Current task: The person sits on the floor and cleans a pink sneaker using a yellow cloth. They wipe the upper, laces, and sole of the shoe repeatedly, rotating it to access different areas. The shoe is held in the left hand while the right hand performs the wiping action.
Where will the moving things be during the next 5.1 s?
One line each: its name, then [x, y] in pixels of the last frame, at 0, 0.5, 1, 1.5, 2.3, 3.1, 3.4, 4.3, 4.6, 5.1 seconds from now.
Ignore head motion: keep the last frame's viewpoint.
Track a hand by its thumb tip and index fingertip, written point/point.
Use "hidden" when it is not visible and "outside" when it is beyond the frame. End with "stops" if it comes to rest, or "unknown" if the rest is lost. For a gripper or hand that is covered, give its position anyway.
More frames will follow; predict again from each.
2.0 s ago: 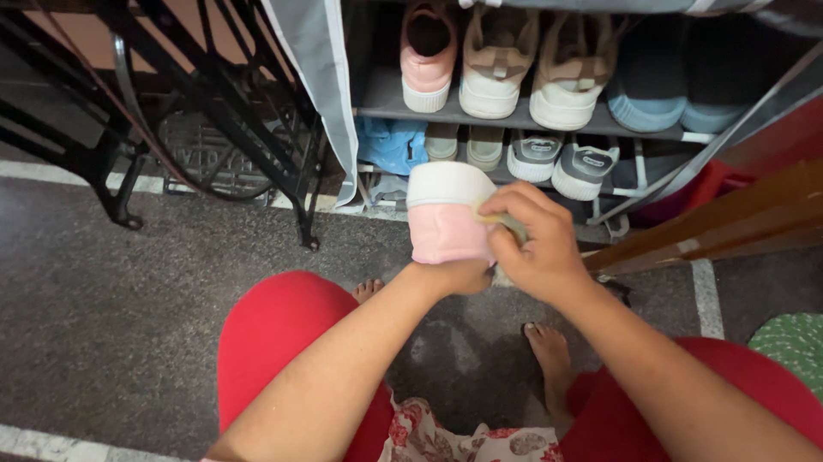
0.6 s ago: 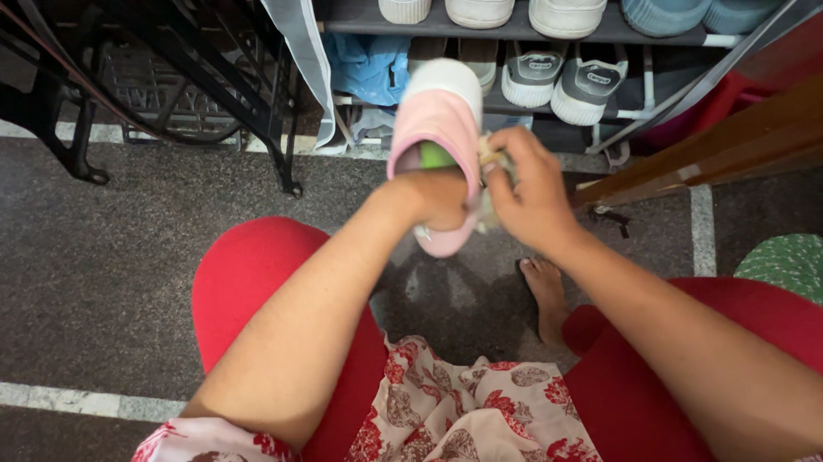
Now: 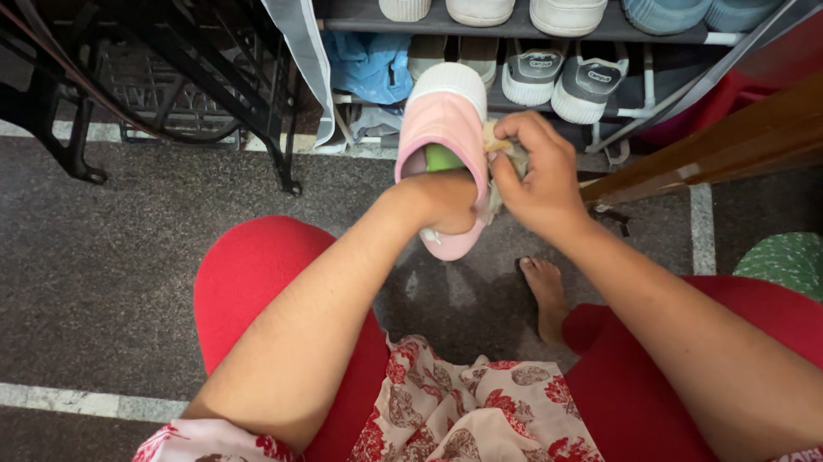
pink sneaker with white sole: [442, 159] [453, 184] [450, 201] [433, 188] [430, 145] [443, 119] [451, 112] [445, 127] stops
pale yellow cloth: [502, 154] [498, 142] [487, 151] [481, 168] [498, 150] [502, 128] [535, 97] [501, 112] [505, 176] [509, 172]
left hand: [464, 217]/[463, 207] [470, 229]/[466, 224] [465, 250]/[462, 246] [452, 236]/[454, 226] [451, 176]/[467, 159] [438, 97]/[461, 91] [444, 97]/[471, 95] [455, 113]/[471, 112] stops
right hand: [500, 155]/[501, 133] [503, 143]/[491, 125] [500, 158]/[482, 133] [488, 174]/[477, 152] [509, 159]/[490, 138] [507, 149]/[506, 115] [536, 111]/[544, 75] [520, 134]/[507, 103] [552, 104]/[538, 74] [558, 97]/[542, 66]

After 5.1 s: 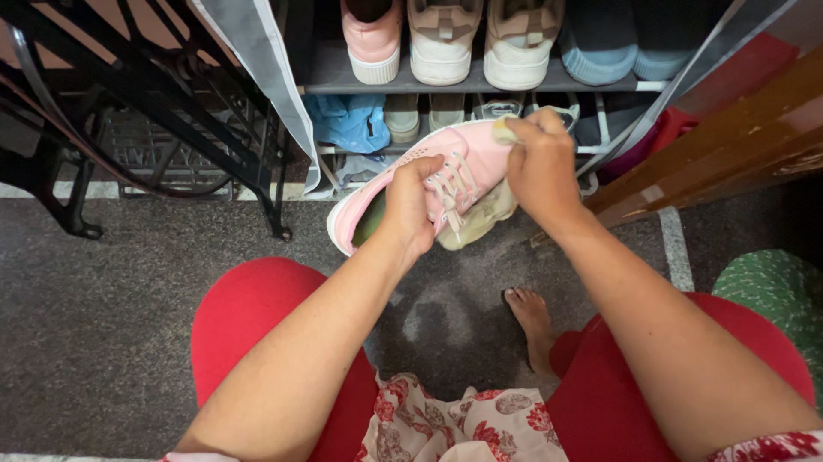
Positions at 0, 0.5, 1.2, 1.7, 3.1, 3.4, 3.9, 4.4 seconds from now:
pink sneaker with white sole: [427, 175] [419, 183] [402, 201] [423, 195] [418, 194] [402, 193] [388, 182] [392, 197]
pale yellow cloth: [486, 212] [501, 215] [508, 196] [491, 192] [472, 186] [432, 197] [397, 216] [454, 209]
left hand: [437, 160]/[446, 161] [463, 188]/[466, 195] [487, 234]/[490, 220] [471, 222]/[477, 205] [457, 235]/[460, 221] [454, 242]/[466, 218] [453, 222]/[455, 204] [452, 246]/[445, 244]
right hand: [522, 145]/[504, 121] [530, 143]/[519, 123] [446, 219]/[413, 209] [501, 177]/[482, 158] [475, 185]/[459, 172] [442, 199]/[416, 185] [417, 212]/[393, 204] [441, 184]/[420, 169]

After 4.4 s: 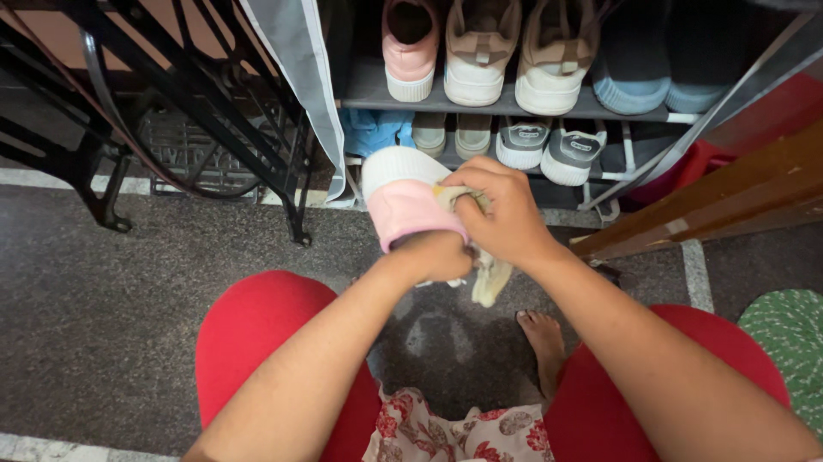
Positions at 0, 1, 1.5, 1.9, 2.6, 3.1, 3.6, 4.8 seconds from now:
pink sneaker with white sole: [414, 208] [463, 246] [446, 210] [436, 186] [451, 176] [436, 182] stops
pale yellow cloth: [478, 225] [524, 271] [506, 198] [536, 226] [505, 228] [506, 226] [508, 191] [516, 219]
left hand: [470, 260]/[463, 258] [491, 294]/[484, 285] [469, 245]/[475, 228] [448, 205]/[455, 197] [464, 180]/[475, 173] [469, 189]/[476, 191] [471, 195]/[478, 193] [460, 196]/[464, 194]
right hand: [468, 199]/[447, 184] [478, 205]/[461, 194] [503, 197]/[491, 184] [547, 184]/[535, 172] [544, 173]/[538, 152] [522, 177]/[520, 158] [510, 188]/[505, 165] [546, 164]/[540, 145]

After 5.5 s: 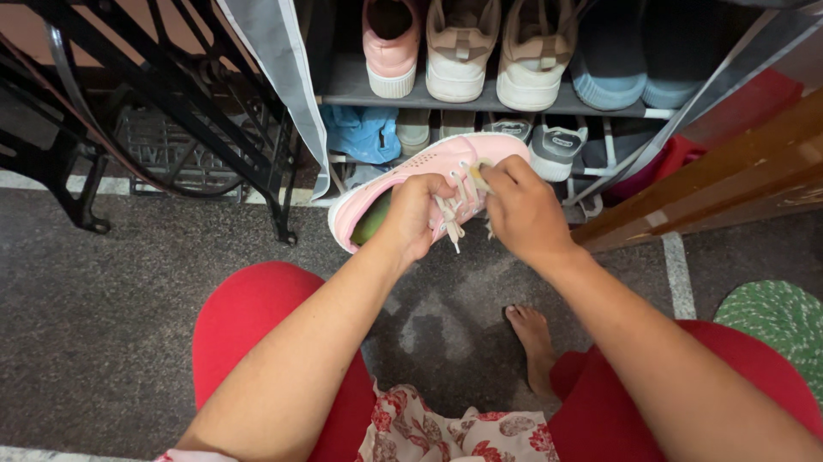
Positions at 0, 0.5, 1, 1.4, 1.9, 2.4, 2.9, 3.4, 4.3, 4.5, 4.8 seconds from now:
pale yellow cloth: [481, 182] [486, 182] [486, 196] [496, 172] [493, 177] [512, 203] [508, 208] [494, 218] [484, 224] [505, 226] [485, 173]
left hand: [447, 189]/[456, 185] [448, 188]/[460, 182] [402, 132]/[462, 143] [415, 141]/[462, 145] [418, 140]/[469, 146] [413, 139]/[460, 146] [415, 137]/[462, 147] [418, 141]/[463, 152] stops
right hand: [492, 197]/[482, 172] [496, 192]/[490, 168] [493, 196]/[485, 172] [505, 186]/[497, 159] [502, 185]/[493, 163] [528, 162]/[523, 139] [541, 150]/[536, 127] [528, 163]/[518, 140] [497, 186]/[484, 167] [539, 159]/[529, 139] [500, 187]/[486, 168]

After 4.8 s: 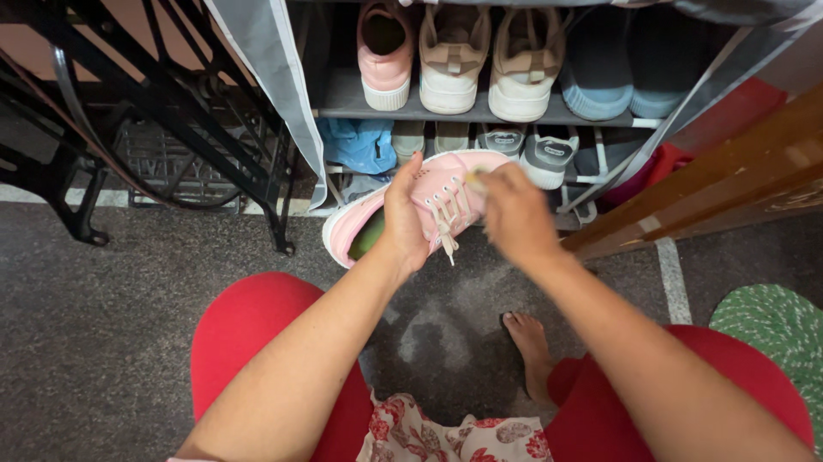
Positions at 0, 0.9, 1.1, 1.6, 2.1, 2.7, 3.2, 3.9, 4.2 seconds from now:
pale yellow cloth: [476, 182] [499, 235] [498, 176] [504, 246] [460, 207] [454, 215] [462, 200] [452, 202] [472, 255]
left hand: [413, 155]/[451, 165] [433, 162]/[464, 170] [469, 194]/[481, 201] [479, 240]/[482, 235] [482, 249]/[488, 237] [479, 247]/[483, 231] [468, 236]/[471, 227] [465, 240]/[467, 223] [457, 245]/[461, 233]
right hand: [491, 196]/[477, 178] [528, 171]/[515, 151] [514, 185]/[501, 167] [507, 184]/[486, 168] [484, 215]/[454, 196] [476, 223]/[446, 201] [480, 196]/[459, 185] [466, 199]/[447, 186] [473, 192]/[453, 184]

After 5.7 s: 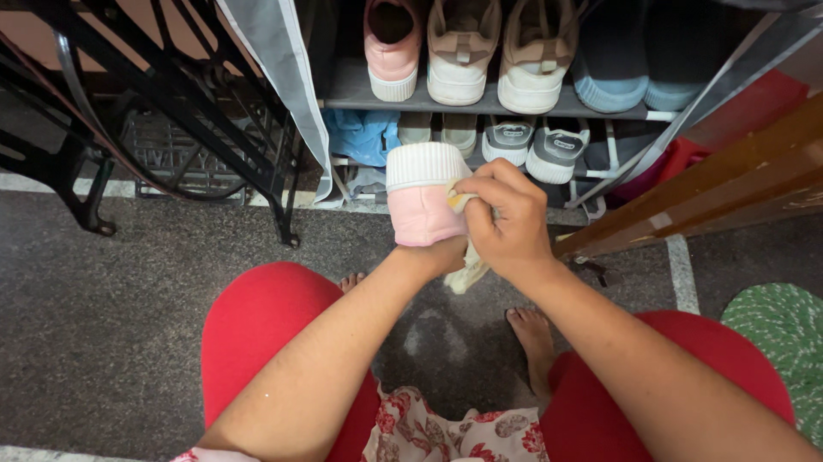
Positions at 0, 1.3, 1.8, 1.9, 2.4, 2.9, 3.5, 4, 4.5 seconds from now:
pink sneaker with white sole: [427, 195] [416, 196] [419, 191] [419, 194] [421, 194] [426, 211] [436, 213] [445, 218] [457, 240]
pale yellow cloth: [468, 257] [458, 270] [410, 246] [458, 286] [462, 280] [499, 282] [515, 276] [527, 278] [476, 206]
left hand: [459, 250]/[467, 238] [455, 239]/[460, 230] [467, 229]/[469, 215] [471, 231]/[474, 217] [477, 227]/[476, 200] [473, 257]/[481, 248] [465, 256]/[459, 248] [461, 254]/[476, 245] [466, 273]/[476, 269]
right hand: [479, 196]/[460, 184] [464, 214]/[444, 199] [436, 248]/[407, 234] [463, 229]/[433, 215] [459, 220]/[439, 200] [472, 202]/[452, 183] [486, 200]/[472, 188] [489, 203]/[475, 188] [483, 209]/[463, 194]

